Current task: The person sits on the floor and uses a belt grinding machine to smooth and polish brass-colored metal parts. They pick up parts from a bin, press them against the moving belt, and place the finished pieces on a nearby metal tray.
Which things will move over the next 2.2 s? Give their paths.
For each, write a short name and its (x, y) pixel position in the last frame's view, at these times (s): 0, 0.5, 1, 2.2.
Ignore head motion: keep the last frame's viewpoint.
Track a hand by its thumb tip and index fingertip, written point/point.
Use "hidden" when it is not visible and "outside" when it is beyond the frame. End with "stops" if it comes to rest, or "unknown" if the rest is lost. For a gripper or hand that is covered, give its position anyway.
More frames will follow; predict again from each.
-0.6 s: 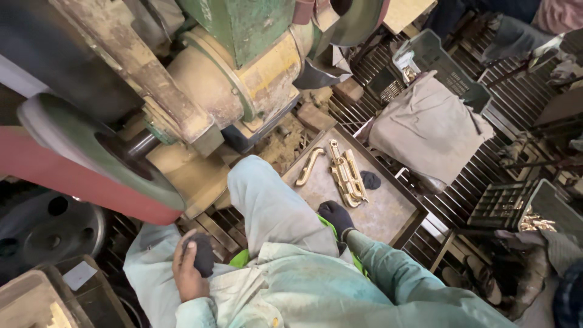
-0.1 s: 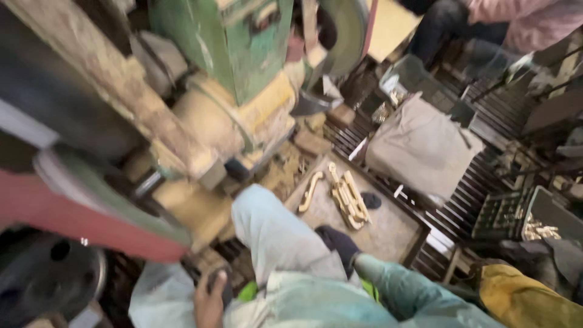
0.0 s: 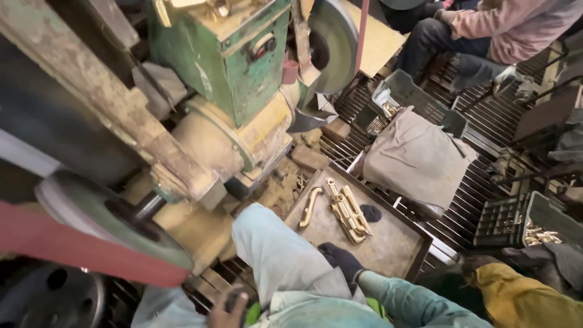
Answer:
dark grey cloth pad: (236, 302) hidden hidden (260, 290)
right hand: (322, 254)/(319, 250) (318, 271)/(319, 272) (308, 273)/(308, 270) (320, 240)/(317, 240)

